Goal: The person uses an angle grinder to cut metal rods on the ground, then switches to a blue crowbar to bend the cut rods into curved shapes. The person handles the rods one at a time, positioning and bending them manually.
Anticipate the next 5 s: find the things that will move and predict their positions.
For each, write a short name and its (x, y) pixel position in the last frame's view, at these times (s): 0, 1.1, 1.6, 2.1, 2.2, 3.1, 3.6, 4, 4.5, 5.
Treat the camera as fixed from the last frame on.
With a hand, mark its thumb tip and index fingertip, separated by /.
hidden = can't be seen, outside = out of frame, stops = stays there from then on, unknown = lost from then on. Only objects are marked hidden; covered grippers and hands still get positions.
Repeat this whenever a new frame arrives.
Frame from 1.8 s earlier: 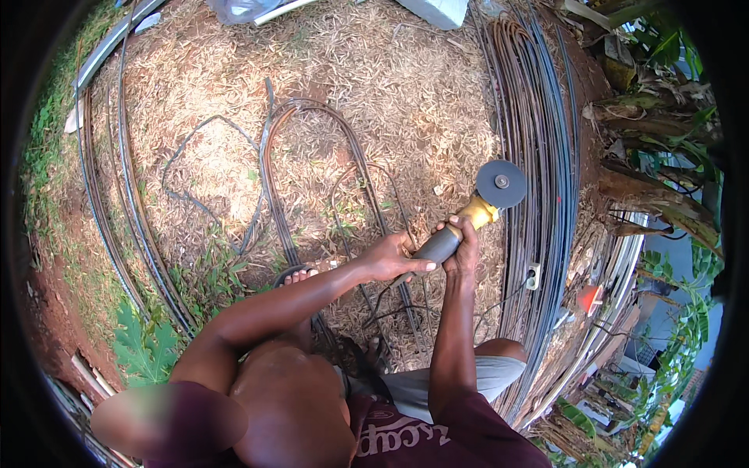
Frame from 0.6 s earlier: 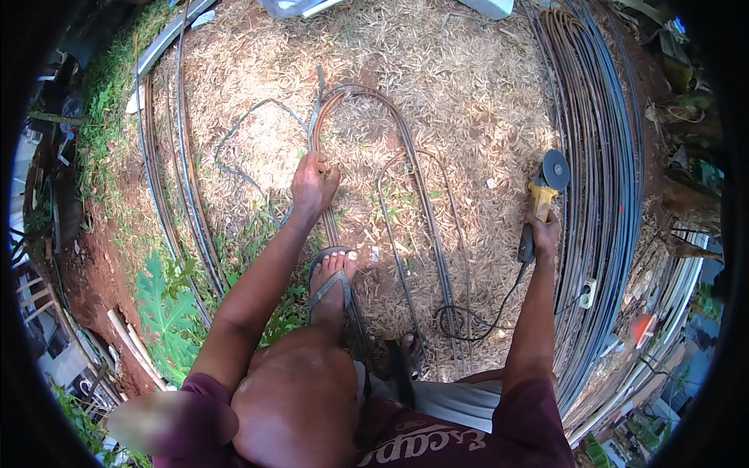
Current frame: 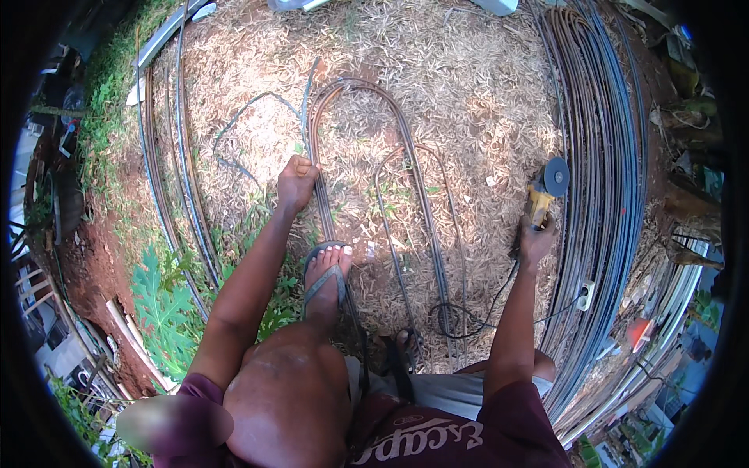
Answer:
black power cord: (461, 319) (479, 326) (479, 326) (479, 326) (479, 326) (479, 326) (479, 326) (479, 326) (479, 326) (473, 335)
bunch of cut curved rods: (431, 232) (414, 213) (415, 218) (440, 223) (437, 226) (435, 260) stops
gray rod with rusty hooked end: (396, 263) (396, 263) (396, 263) (396, 263) (396, 263) (425, 255) (424, 260) (435, 273) (448, 289) (454, 311)
left hand: (319, 165)/(309, 167) (321, 166)/(313, 168) (321, 164)/(313, 169) (319, 164)/(311, 169) (320, 166)/(311, 169) (419, 204)/(415, 198) (425, 237)/(418, 244) (406, 218)/(400, 226) (404, 215)/(400, 220) (390, 218)/(383, 225)
right hand: (528, 218)/(544, 216) (402, 206)/(404, 217) (405, 208)/(407, 214) (437, 209)/(440, 210) (430, 213)/(437, 209) (418, 281)/(429, 276) (418, 268)/(422, 280) (408, 260)/(415, 264) (583, 412)/(584, 404) (470, 317)/(458, 319)

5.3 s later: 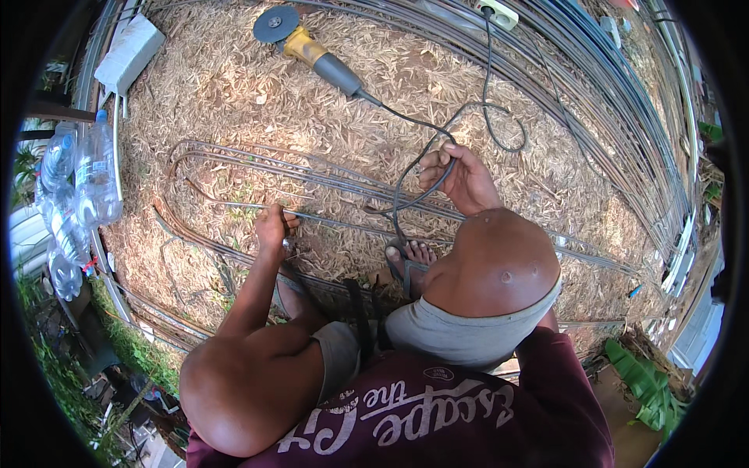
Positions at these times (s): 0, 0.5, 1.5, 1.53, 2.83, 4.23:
black power cord: (431, 170) (509, 81) (505, 121) (506, 121) (514, 102) (514, 102)
gray rod with rusty hooked end: (316, 219) (334, 227) (368, 236) (368, 236) (368, 236) hidden
left hand: (277, 203)/(284, 210) (275, 196)/(279, 201) (269, 212)/(270, 216) (267, 213)/(268, 217) (175, 233)/(178, 242) (616, 406)/(611, 399)
right hand: (441, 149)/(425, 156) (526, 38)/(520, 24) (480, 129)/(491, 144) (483, 129)/(496, 144) (521, 277)/(507, 280) (550, 443)/(544, 438)

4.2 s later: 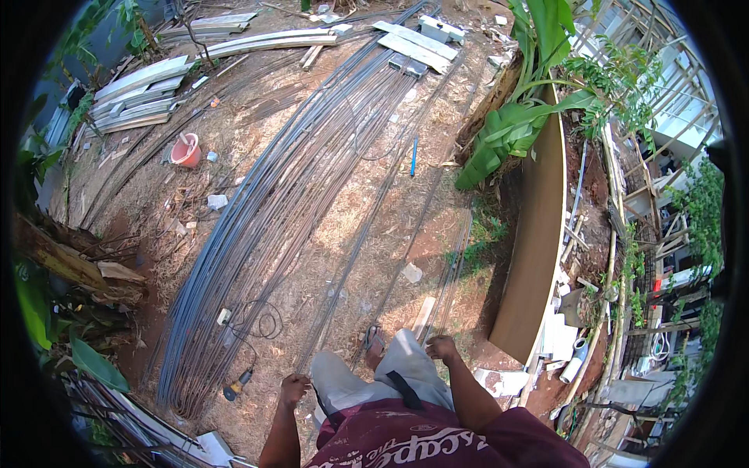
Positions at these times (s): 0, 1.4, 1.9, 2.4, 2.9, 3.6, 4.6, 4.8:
blue crowbar: (414, 157) (414, 157) (414, 157) (416, 160) (417, 135) (347, 126) (266, 260) (256, 276)
left hand: (304, 380)/(305, 379) (339, 258)/(341, 262) (370, 209)/(371, 217) (377, 256)/(378, 260) (394, 229)/(396, 234) (401, 253)/(402, 252) (371, 289)/(369, 287) (326, 316)/(331, 309)
right hand: (428, 341)/(425, 343) (405, 213)/(410, 218) (429, 179)/(431, 184) (408, 184)/(413, 184) (419, 137)/(417, 140) (373, 143)/(381, 142) (268, 252)/(272, 233) (261, 261)/(259, 253)

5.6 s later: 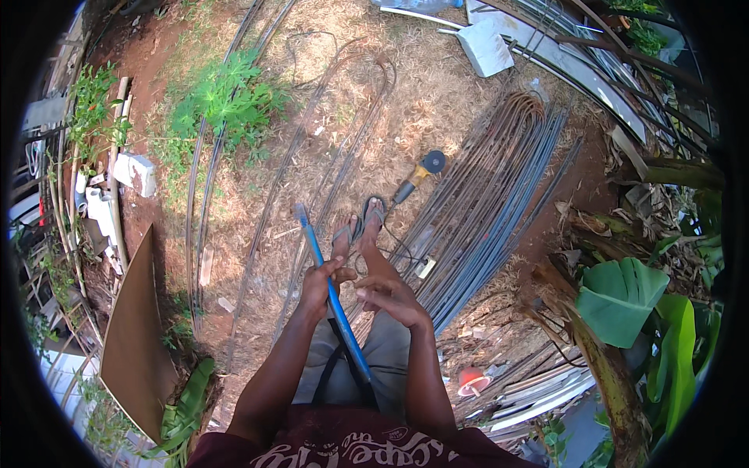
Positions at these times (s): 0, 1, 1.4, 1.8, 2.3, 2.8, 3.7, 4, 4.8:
yellow angle grinder: (420, 174) (439, 182) (492, 205) (484, 212) (484, 212) (484, 212) hidden hidden hidden
black power cord: (398, 252) (396, 262) (394, 268) (396, 263) (396, 263) (396, 263) hidden hidden hidden
blue crowbar: (330, 290) (289, 307) (283, 297) (310, 273) (429, 209) (455, 236) (435, 120) (410, 112) (415, 106)
thin rusty rod: hidden (347, 177) (347, 177) (347, 177) (347, 177) (347, 177) (347, 177) (354, 179) (360, 188)
left hand: (336, 262)/(339, 270) (302, 264)/(304, 277) (295, 254)/(300, 268) (308, 224)/(319, 241) (380, 239)/(367, 232) (427, 338)/(425, 337) (364, 175)/(351, 170) (367, 167)/(356, 168) (373, 169)/(367, 180)
right hand: (365, 289)/(366, 288) (431, 198)/(439, 199) (482, 214)/(487, 217) (446, 210)/(447, 213) (420, 233)/(430, 234) (489, 272)/(488, 262) (432, 142)/(440, 142) (405, 123)/(409, 124) (409, 117)/(412, 117)

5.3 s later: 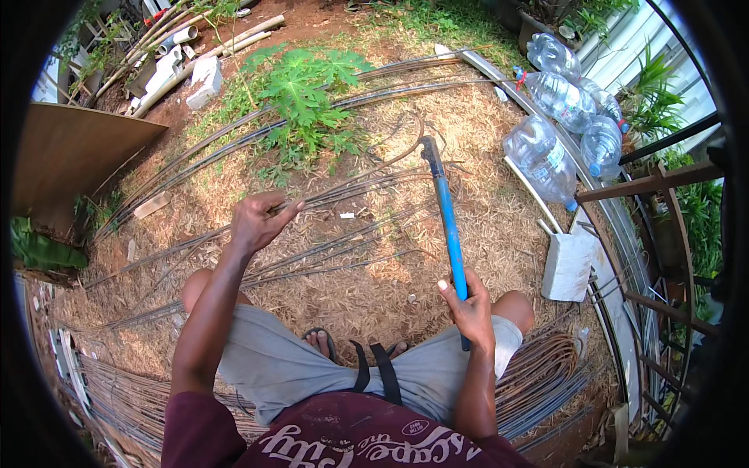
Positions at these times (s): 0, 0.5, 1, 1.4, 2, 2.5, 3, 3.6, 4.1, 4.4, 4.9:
blue crowbar: (452, 236) (483, 212) (489, 254) (493, 264) (425, 268) (498, 245) (495, 278) (444, 283) (406, 266) (429, 271) (485, 207)
thin rusty rod: (287, 208) (286, 216) (297, 230) (283, 218) (268, 203) (286, 211) (310, 246) (299, 239) (292, 221) (306, 231) (215, 178)
left hand: (301, 206)/(283, 213) (299, 215)/(273, 227) (315, 230)/(288, 238) (298, 220)/(268, 234) (282, 204)/(252, 222) (302, 217)/(279, 216) (327, 246)/(297, 260) (311, 238)/(278, 262) (308, 222)/(276, 244) (325, 231)/(308, 233) (244, 178)/(212, 189)
right hand: (441, 285)/(453, 291) (493, 269)/(506, 269) (509, 299)/(497, 297) (511, 331)/(502, 343) (400, 329)/(404, 342) (518, 293)/(505, 308) (504, 317)/(500, 329) (429, 333)/(425, 347) (376, 304)/(372, 318) (411, 302)/(411, 314) (454, 286)/(460, 292)

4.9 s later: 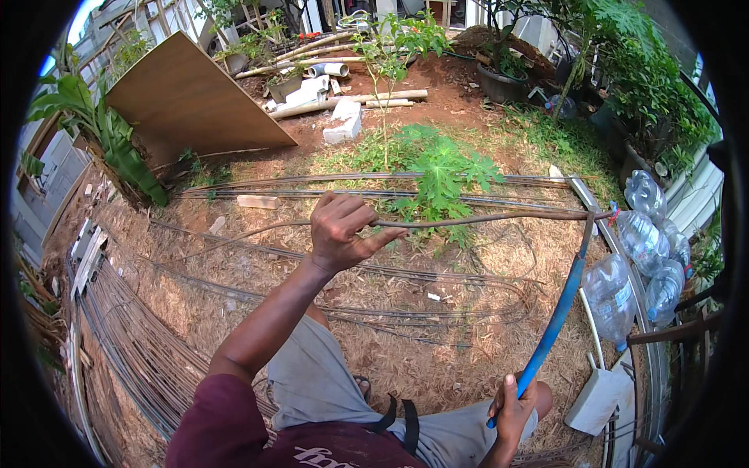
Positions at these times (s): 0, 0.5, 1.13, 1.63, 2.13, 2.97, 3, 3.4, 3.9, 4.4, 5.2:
blue crowbar: (557, 322) (650, 194) hidden hidden (612, 275) (494, 402) (491, 404) (489, 408) (474, 407) (459, 406) (443, 402)
thin rusty rod: (380, 223) (258, 112) hidden (92, 55) (377, 191) (400, 368) (399, 370) (388, 368) (362, 363) (362, 363) (345, 365)
left hand: (400, 234)/(370, 229) (255, 123)/(220, 134) unknown
right hand: (511, 376)/(512, 384) (586, 297)/(573, 288) (723, 199)/(665, 151) (614, 206)/(558, 177) (579, 335)/(562, 350) (491, 425)/(478, 434) (487, 427)/(475, 436) (481, 426)/(471, 433) (466, 427)/(461, 434) (458, 417)/(450, 420) (436, 419)/(434, 420)

